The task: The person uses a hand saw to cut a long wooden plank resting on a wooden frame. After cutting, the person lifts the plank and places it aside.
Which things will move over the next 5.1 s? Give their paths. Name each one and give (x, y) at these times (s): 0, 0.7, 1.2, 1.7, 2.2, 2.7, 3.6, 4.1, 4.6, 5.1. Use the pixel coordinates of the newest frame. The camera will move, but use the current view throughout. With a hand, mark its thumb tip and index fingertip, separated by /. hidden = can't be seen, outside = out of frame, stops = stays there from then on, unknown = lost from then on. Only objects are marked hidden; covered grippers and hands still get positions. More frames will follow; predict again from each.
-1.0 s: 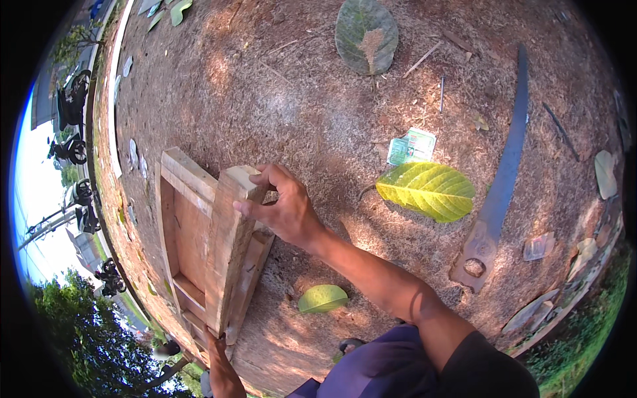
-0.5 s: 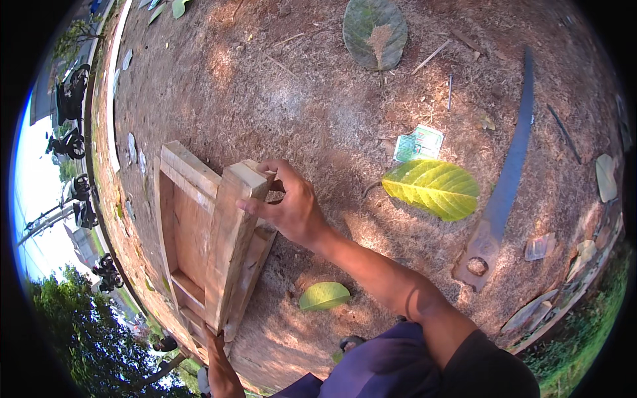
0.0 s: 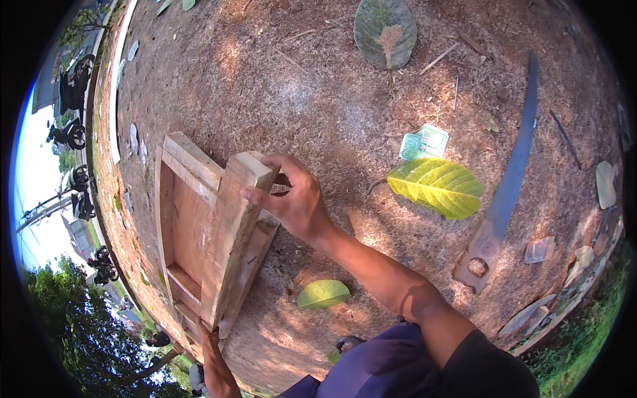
long wooden plank: (233, 231) (241, 225) (244, 235) (240, 239) (240, 235) (239, 235) (242, 195) (238, 202) (244, 213) (242, 212)
left hand: (217, 321)/(203, 317) (222, 317)/(206, 309) (225, 328)/(214, 317) (222, 320)/(197, 309) (221, 317)/(206, 308) (223, 319)/(204, 308) (216, 309)/(198, 294) (215, 310)/(201, 298) (223, 313)/(208, 304) (224, 317)/(210, 308)
right hand: (246, 196)/(263, 166) (251, 189)/(266, 167) (272, 155)/(281, 147) (285, 122)/(291, 112) (287, 116)/(296, 100) (282, 129)/(296, 108) outside (348, 3)/(359, 1) (313, 39)/(322, 33) (298, 74)/(311, 62)

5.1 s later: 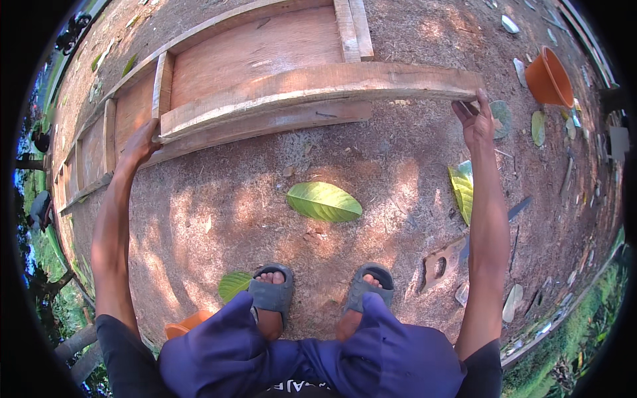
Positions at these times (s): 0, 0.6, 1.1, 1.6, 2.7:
hand saw with wooden handle: (466, 249) (466, 249) (482, 241) (521, 235) outside
orange bucket of nails: (187, 325) (187, 325) (187, 325) (191, 343) (325, 274)
left hand: (160, 146)/(158, 123) (181, 248)/(167, 224) (187, 366)/(177, 380) (209, 364)/(204, 354) (273, 232)/(277, 201)
right hand: (479, 92)/(472, 92) (432, 255)/(444, 263) (436, 254)/(447, 249) (481, 231)/(489, 218) (447, 354)/(490, 307)

